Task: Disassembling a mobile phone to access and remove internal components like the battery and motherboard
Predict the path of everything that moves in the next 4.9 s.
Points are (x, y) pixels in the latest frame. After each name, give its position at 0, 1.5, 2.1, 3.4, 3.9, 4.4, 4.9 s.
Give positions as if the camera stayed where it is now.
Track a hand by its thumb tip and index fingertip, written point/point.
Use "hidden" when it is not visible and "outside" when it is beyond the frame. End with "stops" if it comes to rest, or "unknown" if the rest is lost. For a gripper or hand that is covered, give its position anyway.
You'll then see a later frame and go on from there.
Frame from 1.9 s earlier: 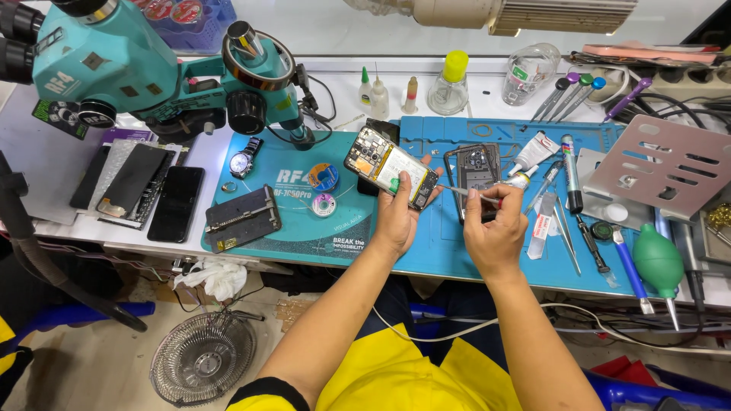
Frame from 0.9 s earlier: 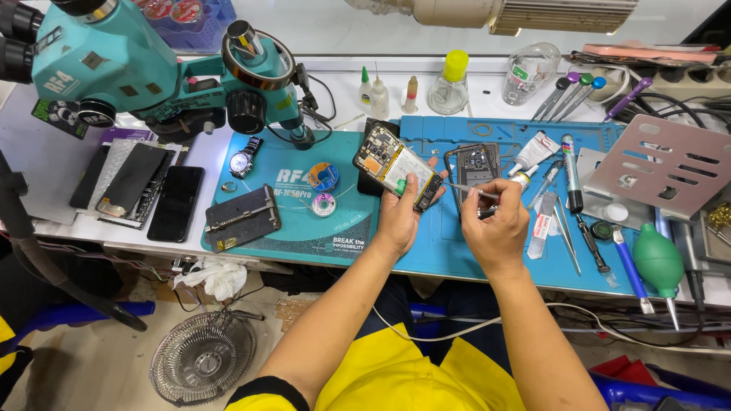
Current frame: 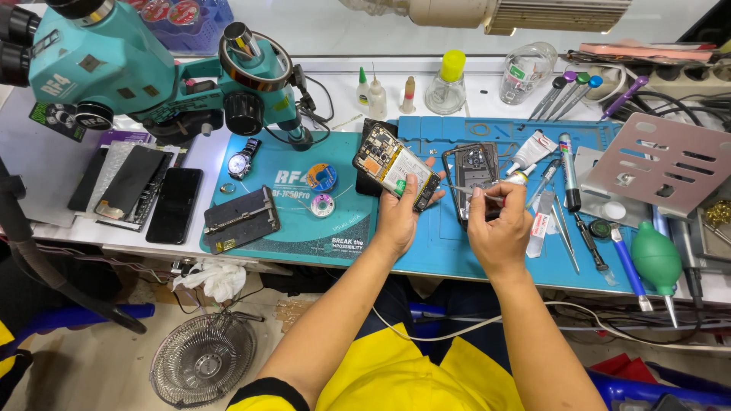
opened phone with exposed battery: (396, 168) (412, 162) (410, 162) (416, 162) (429, 164) (421, 164) (418, 164)
thin screwdriver with red cap: (479, 193) (567, 223) stops
flat metal pry tool with red label: (540, 225) (517, 184) (487, 180) (445, 211) (439, 205) (456, 196) (469, 190)
left hand: (413, 174)/(415, 158) (421, 178)/(400, 158) (427, 180)/(402, 159) (412, 175)/(401, 154) (430, 179)/(418, 150) (426, 177)/(407, 149) (423, 177)/(402, 148)
right hand: (482, 190)/(491, 196) (488, 190)/(505, 185) (465, 184)/(479, 182) (455, 209)/(440, 185) (452, 209)/(452, 199) (456, 209)/(449, 193) (458, 202)/(452, 183)

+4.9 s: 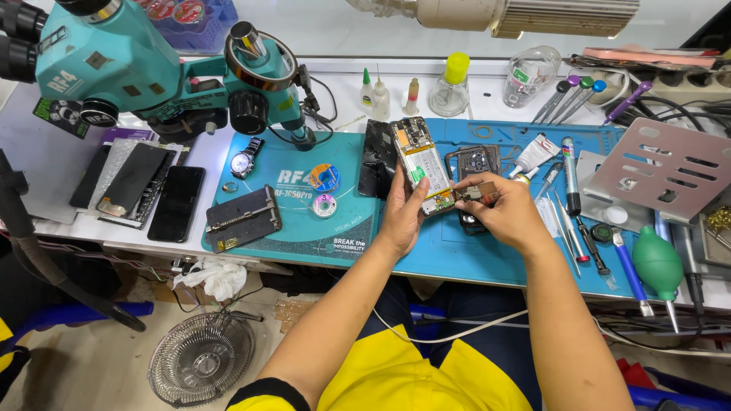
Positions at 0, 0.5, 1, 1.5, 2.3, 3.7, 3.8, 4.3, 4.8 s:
opened phone with exposed battery: (423, 166) (416, 165) (412, 163) (414, 164) (411, 163) (424, 166) (426, 166) (442, 165) (440, 165)
flat metal pry tool with red label: (473, 192) (486, 191) (479, 199) (480, 207) (497, 195) (488, 190) stops
left hand: (427, 179)/(406, 149) (432, 182)/(399, 148) (443, 193)/(397, 152) (451, 204)/(402, 155) (442, 199)/(413, 157) (457, 211)/(424, 160) (456, 208)/(430, 160) (453, 209)/(443, 165) (453, 209)/(442, 165)
right hand: (462, 204)/(456, 185) (465, 201)/(463, 180) (466, 212)/(461, 177) (447, 217)/(453, 196) (471, 196)/(470, 194) (466, 191)/(467, 191) (467, 191)/(467, 189) stops

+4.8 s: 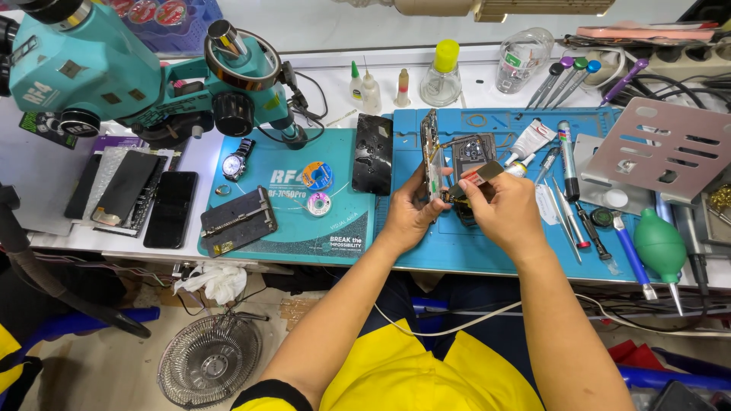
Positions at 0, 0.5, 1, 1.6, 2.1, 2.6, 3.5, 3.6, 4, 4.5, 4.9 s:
opened phone with exposed battery: (432, 156) (430, 156) (432, 156) (431, 155) (432, 156) (420, 156) (432, 159) (431, 159) (428, 157) (420, 157) (397, 170)
flat metal pry tool with red label: (476, 177) (471, 174) (468, 176) (468, 173) (469, 173) (495, 166) (460, 187) (459, 187) (456, 187) (490, 183) (479, 168)
left hand: (446, 202)/(434, 156) (445, 199)/(433, 156) (445, 200)/(431, 155) (443, 196)/(429, 154) (444, 195)/(429, 152) (434, 189)/(423, 151) (445, 204)/(432, 157) (445, 203)/(432, 157) (445, 198)/(431, 156) (439, 190)/(424, 152) (437, 184)/(421, 163)
right hand: (466, 180)/(464, 177) (463, 180)/(462, 176) (462, 181)/(460, 178) (462, 179)/(461, 178) (460, 178)/(465, 180) (489, 165)/(480, 163) (453, 199)/(458, 202) (453, 197)/(457, 203) (453, 197)/(458, 198) (483, 196)/(481, 182) (474, 177)/(472, 158)

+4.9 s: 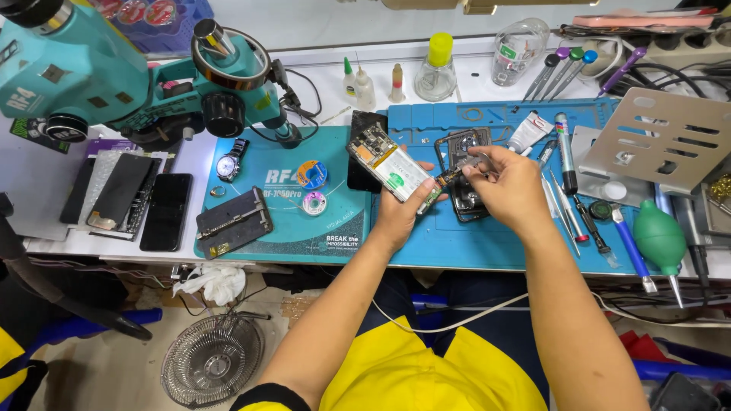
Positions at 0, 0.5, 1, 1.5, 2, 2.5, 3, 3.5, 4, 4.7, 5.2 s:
opened phone with exposed battery: (392, 167) (393, 167) (395, 166) (408, 161) (414, 162) (413, 162) (420, 163) (427, 164) (428, 166) (429, 169) (428, 171)
flat metal pry tool with red label: (475, 163) (471, 173) (474, 176) (530, 169) (492, 191) (504, 188) (489, 189) (476, 177) (477, 177) (470, 177) (472, 170)
left hand: (432, 180)/(416, 159) (437, 184)/(416, 159) (435, 185)/(419, 161) (436, 192)/(436, 173) (443, 196)/(448, 180) (442, 197)/(446, 180) (442, 199)/(447, 181) (445, 206)/(447, 180) (448, 206)/(447, 180) (450, 208)/(448, 180) (445, 207)/(443, 175)
right hand: (470, 172)/(468, 153) (451, 188)/(464, 148) (454, 188)/(465, 152) (536, 159)/(510, 143) (482, 179)/(477, 173) (482, 186)/(488, 177) (473, 189)/(473, 185) (467, 185)/(468, 180) (465, 183)/(466, 179) (458, 187)/(464, 179) (459, 182)/(470, 182)

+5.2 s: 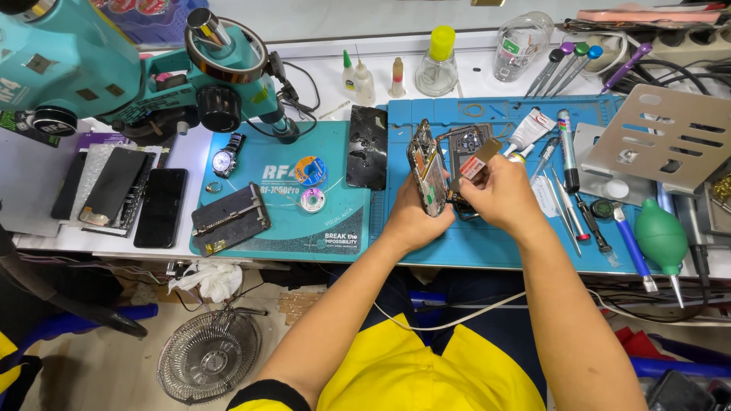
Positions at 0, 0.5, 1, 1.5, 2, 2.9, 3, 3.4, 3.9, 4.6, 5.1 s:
opened phone with exposed battery: (428, 168) (428, 167) (430, 169) (424, 168) (399, 165) (406, 162) (407, 163) (404, 164) (424, 166) (448, 155) (449, 152)
flat metal pry tool with red label: (473, 167) (469, 166) (463, 165) (476, 170) (538, 153) (533, 191) stops
left hand: (445, 204)/(444, 171) (447, 205)/(444, 172) (447, 206)/(445, 173) (447, 204)/(445, 173) (435, 187)/(433, 164) (450, 186)/(431, 166) (451, 186)/(432, 168) (450, 184)/(428, 165) (466, 192)/(436, 158) (444, 187)/(441, 139) (449, 187)/(442, 134)
right hand: (460, 179)/(471, 179) (459, 180)/(474, 180) (457, 180)/(464, 174) (463, 182)/(469, 178) (523, 167)/(534, 142) (450, 189)/(449, 187) (453, 189)/(451, 190) (464, 192)/(459, 189) (481, 200)/(470, 190) (495, 209)/(492, 185) (489, 211)/(497, 185)

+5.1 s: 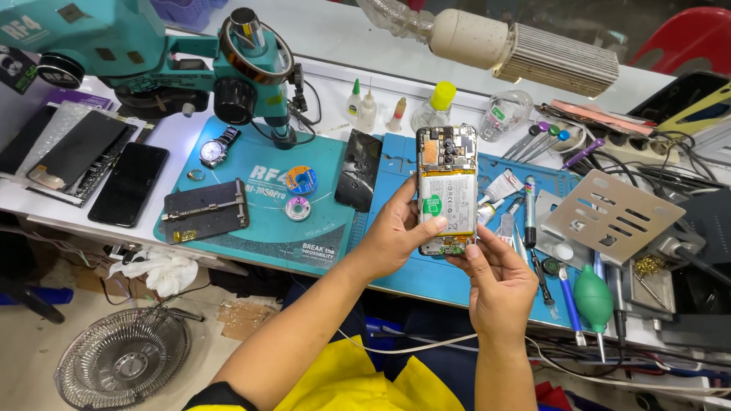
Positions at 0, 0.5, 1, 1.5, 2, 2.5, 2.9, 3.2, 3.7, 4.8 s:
left hand: (445, 221)/(445, 173) (448, 224)/(445, 174) (453, 225)/(452, 175) (458, 227)/(456, 174) (454, 229)/(449, 177) (452, 228)/(447, 179) (453, 227)/(441, 176) (456, 229)/(441, 179) (458, 232)/(442, 180) (453, 231)/(430, 181)
right hand: (470, 250)/(479, 229) (472, 255)/(481, 231) (477, 253)/(487, 232) (475, 250)/(484, 235) (474, 254)/(482, 234) (471, 250)/(478, 234) (479, 249)/(475, 246) (474, 253)/(470, 250) (476, 254)/(470, 252) (488, 251)/(484, 239)

